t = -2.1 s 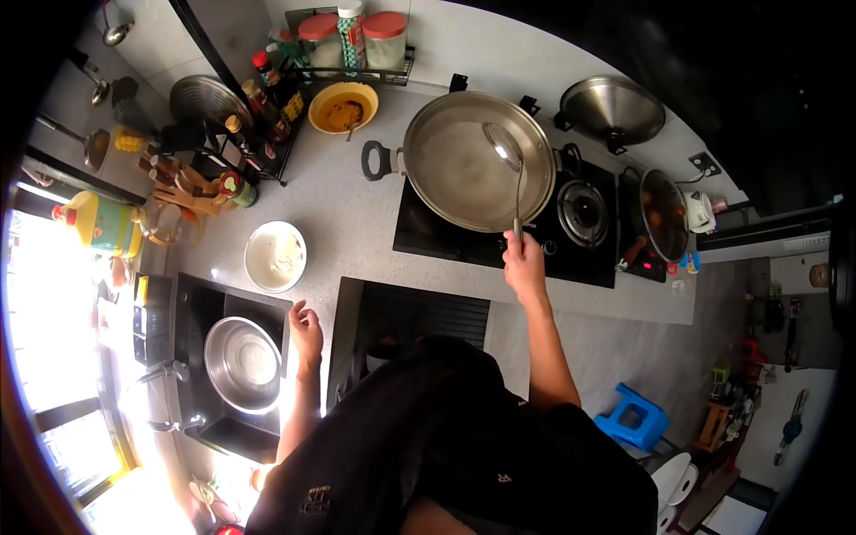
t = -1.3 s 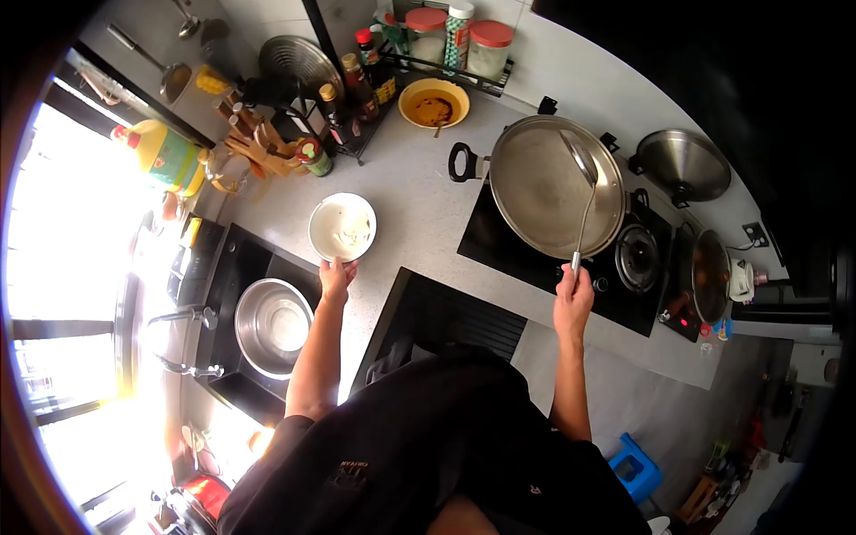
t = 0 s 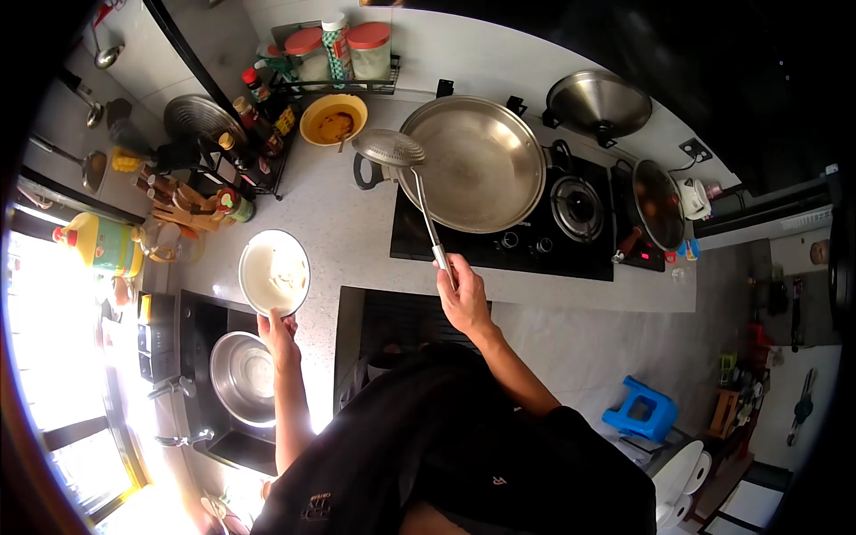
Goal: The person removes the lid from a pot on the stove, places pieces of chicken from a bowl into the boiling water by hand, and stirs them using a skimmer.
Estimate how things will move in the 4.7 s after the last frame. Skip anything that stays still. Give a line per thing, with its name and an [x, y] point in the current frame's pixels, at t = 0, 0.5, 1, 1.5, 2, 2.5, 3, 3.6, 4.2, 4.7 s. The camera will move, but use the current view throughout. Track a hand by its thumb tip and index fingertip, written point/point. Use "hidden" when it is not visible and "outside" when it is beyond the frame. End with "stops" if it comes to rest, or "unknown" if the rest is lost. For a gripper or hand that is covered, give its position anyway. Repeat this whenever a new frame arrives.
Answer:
metal skimmer: [417, 181] [417, 187] [314, 243] [340, 215] [326, 220] stops
white enamel bowl: [274, 273] [270, 269] [235, 282] [251, 277] [253, 270] [266, 263] [281, 257] [326, 252] [372, 265] [392, 260]
left hand: [274, 305]/[272, 299] [272, 304]/[270, 297] [247, 316]/[244, 311] [254, 311]/[253, 303] [254, 305]/[253, 297] [261, 297]/[261, 289] [274, 291]/[274, 286] [308, 282]/[307, 268] [354, 288]/[360, 286] [364, 277]/[369, 277]
right hand: [440, 272]/[441, 265] [443, 275]/[442, 266] [369, 297]/[375, 287] [354, 272]/[364, 266] [315, 273]/[320, 275] [307, 273]/[310, 276] [321, 266]/[320, 270] [375, 257]/[375, 244] [418, 275]/[422, 257] [438, 266]/[442, 246]

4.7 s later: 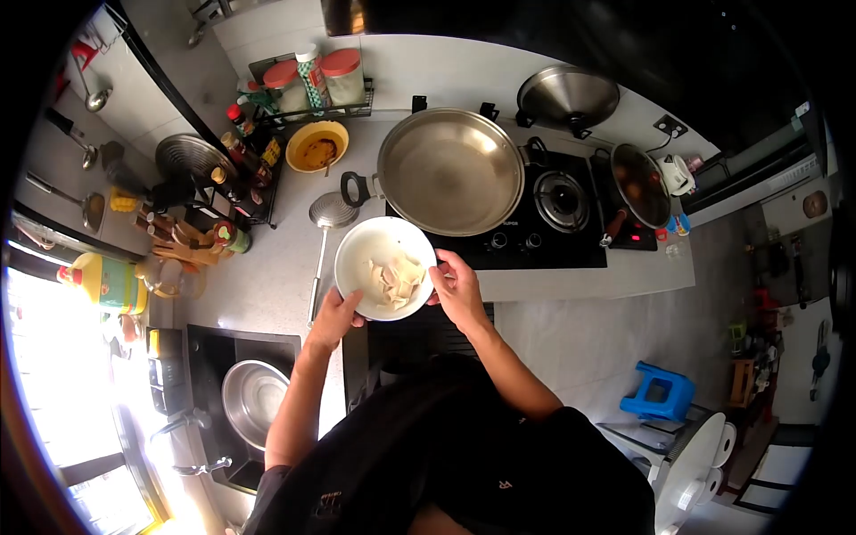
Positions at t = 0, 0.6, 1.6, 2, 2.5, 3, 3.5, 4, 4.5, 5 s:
white enamel bowl: [385, 267] [409, 275] [404, 273] [398, 271] [408, 278] [405, 285] [412, 282] stops
left hand: [361, 289]/[367, 288] [384, 299]/[387, 292] [384, 299]/[388, 298] [379, 295]/[376, 285] [386, 306]/[380, 289] [385, 311]/[381, 299] [391, 306]/[386, 293] stops
right hand: [430, 269]/[432, 250] [450, 271]/[448, 257] [445, 277]/[442, 254] [422, 269]/[421, 240] [392, 289]/[389, 275] [415, 269]/[403, 260] [425, 275]/[415, 266] [427, 304]/[419, 282] [418, 291]/[413, 280] [412, 280]/[407, 270]

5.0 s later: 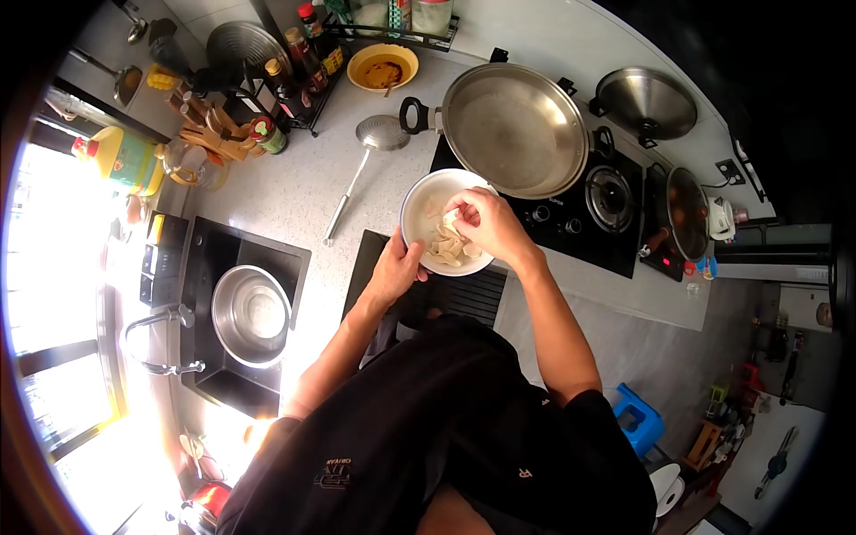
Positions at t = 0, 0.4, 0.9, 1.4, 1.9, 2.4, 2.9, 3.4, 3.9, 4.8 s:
white enamel bowl: [451, 222] [449, 220] [445, 228] [434, 225] [426, 224] [420, 206] [439, 192] [442, 201] [432, 195] [431, 187]
pale chicken slice: [451, 217] [464, 200] [469, 216] [458, 221] [446, 219] [536, 139] [529, 141] [522, 142] stops
pale chicken slice: hidden hidden hidden hidden hidden hidden hidden hidden [502, 137] [435, 182]
left hand: [421, 242]/[420, 227] [418, 242]/[417, 226] [412, 245]/[400, 203] [401, 244]/[392, 214] [393, 241]/[388, 219] [389, 227]/[384, 205] [407, 215]/[397, 196] [413, 224]/[400, 202] [404, 218]/[401, 204] [403, 209]/[397, 196]
right hand: [454, 222]/[452, 210] [473, 201]/[473, 193] [476, 221]/[477, 207] [468, 227]/[470, 214] [455, 222]/[459, 212] [541, 138]/[543, 136] [479, 146]/[482, 135] [419, 202]/[420, 188] [503, 128]/[494, 126] [441, 190]/[425, 158]

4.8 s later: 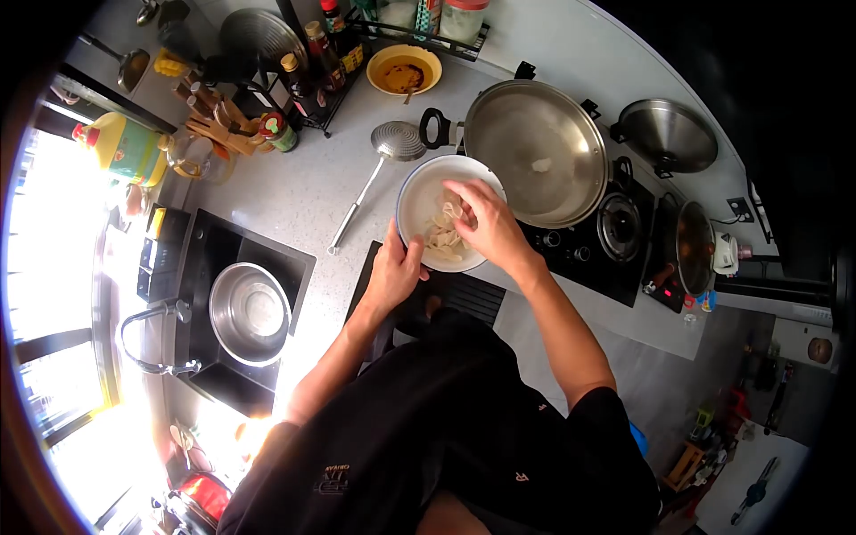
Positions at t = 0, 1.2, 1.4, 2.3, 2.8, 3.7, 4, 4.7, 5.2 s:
pale chicken slice: [455, 210] [450, 202] [451, 201] [443, 215] [442, 220] [495, 159] [526, 156] stops
left hand: [419, 235]/[413, 218] [419, 224]/[412, 206] [419, 224]/[411, 205] [425, 224]/[418, 209] [426, 223]/[418, 206] [424, 217]/[422, 206] [420, 216]/[416, 203] [422, 220]/[418, 207] [416, 223]/[411, 208]
right hand: [460, 218]/[446, 184] [459, 204]/[445, 181] [459, 201]/[448, 180] [451, 215]/[445, 202] [451, 215]/[448, 208] [512, 154]/[511, 151] [535, 150]/[534, 149] [471, 188]/[471, 175] [451, 205]/[454, 191]

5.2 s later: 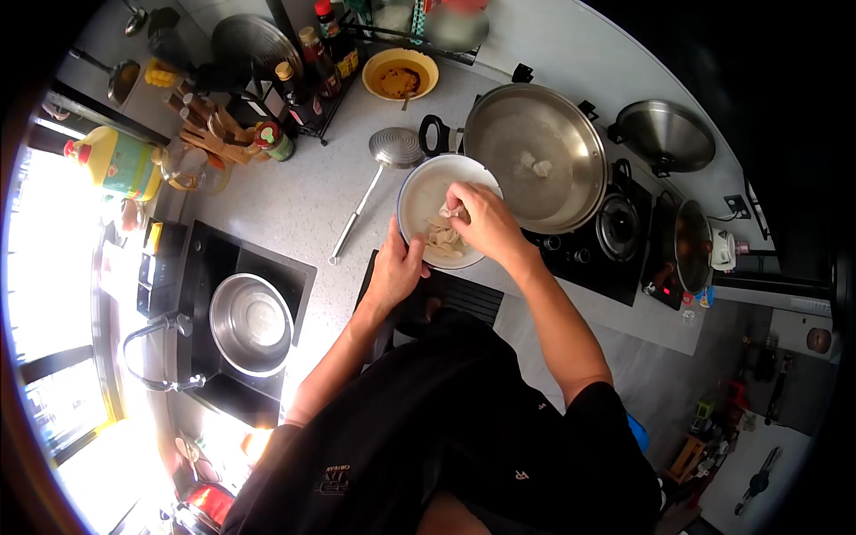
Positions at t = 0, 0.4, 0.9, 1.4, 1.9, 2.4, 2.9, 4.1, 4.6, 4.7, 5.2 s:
white enamel bowl: [449, 211] [450, 205] [443, 196] [446, 196] [445, 215] [444, 217] [444, 210] [456, 227] [447, 214] [446, 212] [445, 204]
pale chicken slice: [451, 211] [490, 172] [540, 148] [531, 161] [522, 174] [522, 174] [522, 174] [522, 174] hidden hidden hidden
pale chicken slice: hidden hidden hidden hidden hidden [435, 226] [533, 155] [525, 151] stops
pale chicken slice: hidden hidden hidden hidden hidden hidden hidden hidden [506, 183] [522, 165] [527, 183]
right hand: [455, 216]/[457, 202] [491, 172]/[495, 166] [537, 152]/[535, 143] [508, 146]/[508, 132] [453, 225]/[453, 213] [454, 224]/[457, 218] [540, 158]/[542, 155] [482, 244]/[481, 239] [513, 181]/[514, 178] [529, 163]/[531, 161] [471, 198]/[467, 182]

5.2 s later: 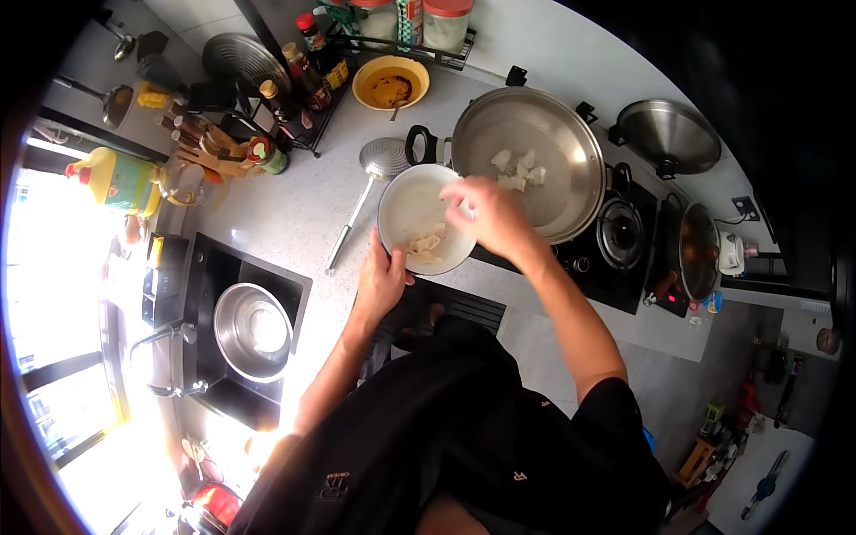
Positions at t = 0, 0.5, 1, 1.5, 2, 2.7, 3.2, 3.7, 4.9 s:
pale chicken slice: hidden [441, 253] [541, 182] hidden hidden hidden hidden hidden hidden
pale chicken slice: hidden hidden hidden hidden [437, 246] [476, 204] [521, 156] [519, 159] hidden
left hand: [400, 245]/[387, 222] [398, 258]/[391, 236] [395, 256]/[386, 233] [400, 242]/[389, 221] [396, 251]/[388, 231] [412, 240]/[405, 225] [404, 240]/[397, 223] [387, 241]/[383, 225] [394, 241]/[389, 223]
right hand: [452, 213]/[447, 197] [446, 256]/[446, 246] [542, 178]/[543, 169] [445, 230]/[442, 215] [444, 247]/[440, 237] [481, 199]/[474, 203] [529, 150]/[521, 149] [523, 159]/[523, 156] [497, 172]/[492, 167]

